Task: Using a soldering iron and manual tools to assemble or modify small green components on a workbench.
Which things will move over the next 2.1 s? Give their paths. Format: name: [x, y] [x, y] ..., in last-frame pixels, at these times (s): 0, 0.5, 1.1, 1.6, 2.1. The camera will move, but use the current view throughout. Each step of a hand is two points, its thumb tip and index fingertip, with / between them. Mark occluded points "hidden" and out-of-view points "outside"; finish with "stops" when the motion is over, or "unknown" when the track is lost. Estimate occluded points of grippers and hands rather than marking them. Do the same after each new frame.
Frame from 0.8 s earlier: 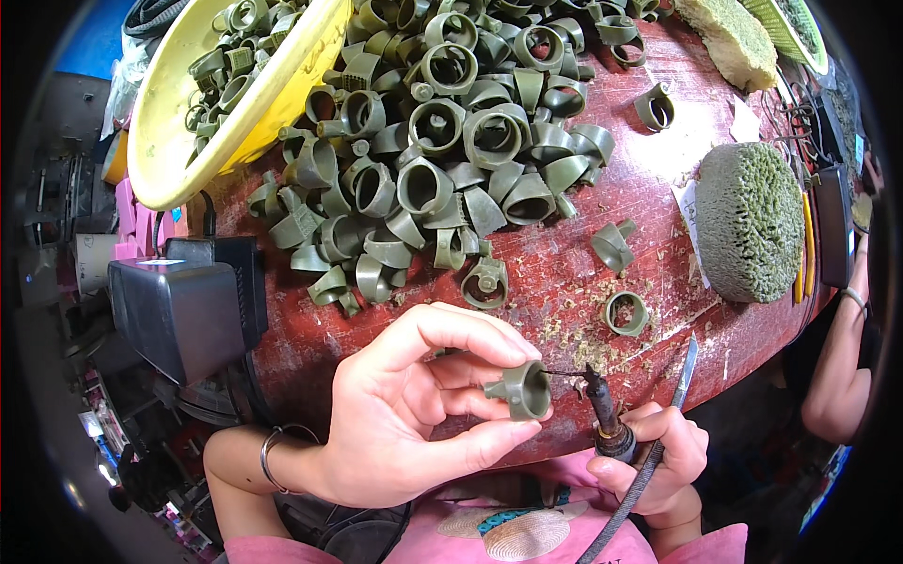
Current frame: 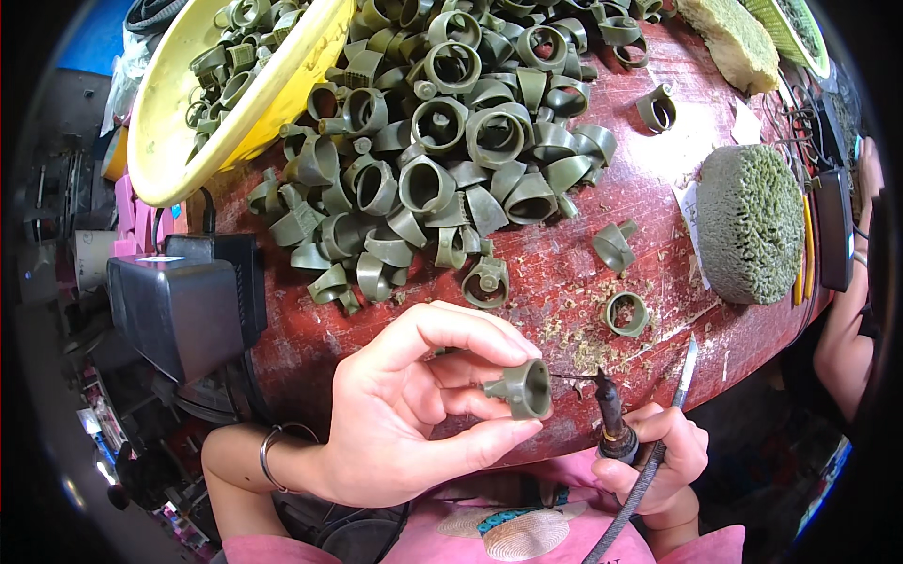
green plastic ring component: [525, 389] [523, 390] [526, 391] [531, 402] [546, 415]
black soldering iron: [612, 422] [608, 420] [618, 423] [626, 431] [685, 425]
long trimming knife with wrapped handle: [659, 448] [658, 448] [662, 447] [662, 449] [686, 458]
left hand: [515, 439]/[501, 350] [516, 438]/[502, 351] [517, 440]/[504, 353] [528, 439]/[528, 373] [535, 442]/[550, 395]
right hand: [570, 472]/[632, 440] [569, 471]/[630, 439] [573, 471]/[631, 439] [579, 473]/[631, 441] [640, 478]/[665, 434]

